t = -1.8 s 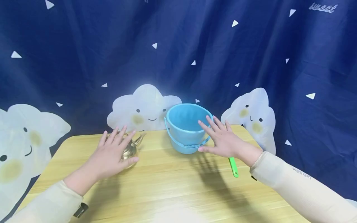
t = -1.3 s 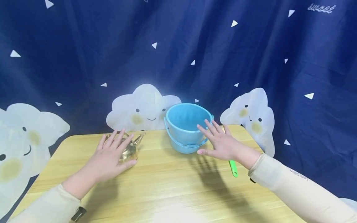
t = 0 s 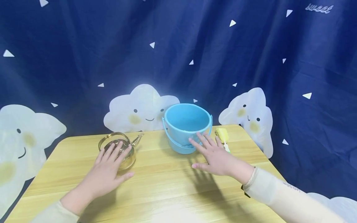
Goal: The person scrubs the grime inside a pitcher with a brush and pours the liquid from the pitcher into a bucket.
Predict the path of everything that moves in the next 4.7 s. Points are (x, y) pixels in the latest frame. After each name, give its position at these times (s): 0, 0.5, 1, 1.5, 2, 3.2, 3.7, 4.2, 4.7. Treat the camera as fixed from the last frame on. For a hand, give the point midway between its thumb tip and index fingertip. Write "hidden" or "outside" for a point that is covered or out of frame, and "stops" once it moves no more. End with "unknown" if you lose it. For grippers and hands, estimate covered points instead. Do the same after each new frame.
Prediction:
left hand: (130, 160) (132, 163) (132, 166) (131, 167) (125, 166) (115, 158) (110, 155) (108, 154) (106, 151)
right hand: (189, 152) (188, 156) (182, 159) unknown

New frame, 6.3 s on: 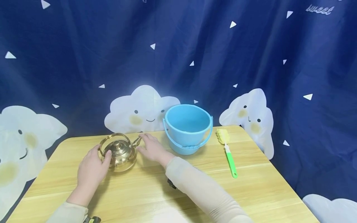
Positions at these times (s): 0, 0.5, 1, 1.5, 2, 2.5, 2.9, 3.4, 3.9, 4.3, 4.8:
right hand: (136, 140) (138, 136) (140, 137) (137, 141) (137, 143) (137, 146) (138, 149) (138, 148) (137, 142) (132, 141) (120, 141)

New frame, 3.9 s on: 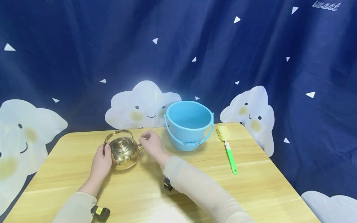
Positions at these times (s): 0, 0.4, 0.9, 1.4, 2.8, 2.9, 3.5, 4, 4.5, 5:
round gold teapot lid: (122, 146) (122, 146) (122, 146) (122, 146) (120, 144) (120, 144) (123, 140) (127, 138) (133, 138) (138, 138)
right hand: (139, 138) (133, 137) (121, 137) (118, 139) (115, 139) (116, 139) (119, 135) (123, 134) (130, 134) (134, 134)

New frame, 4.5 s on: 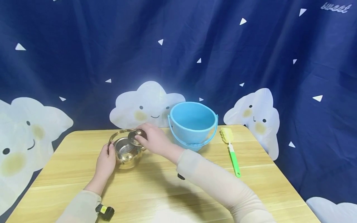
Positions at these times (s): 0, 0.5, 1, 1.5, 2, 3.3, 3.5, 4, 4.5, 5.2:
round gold teapot lid: (137, 138) (142, 138) (150, 137) (160, 139) (168, 141) (193, 153) (197, 154) (199, 158) (202, 164) (205, 170)
right hand: (134, 133) (138, 134) (147, 133) (157, 135) (164, 138) (190, 151) (193, 152) (197, 156) (199, 163) (203, 170)

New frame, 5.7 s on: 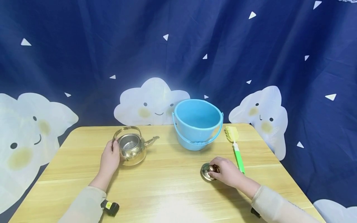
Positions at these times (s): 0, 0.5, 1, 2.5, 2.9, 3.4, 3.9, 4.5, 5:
right hand: (209, 171) (209, 172) (210, 172) (209, 172) (209, 169) (209, 166) (209, 162) (207, 159) (201, 158)

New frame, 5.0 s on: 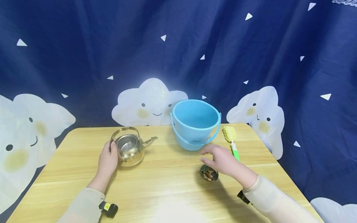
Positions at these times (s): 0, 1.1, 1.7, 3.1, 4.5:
right hand: (199, 158) (182, 155) (174, 153) (155, 150) (137, 152)

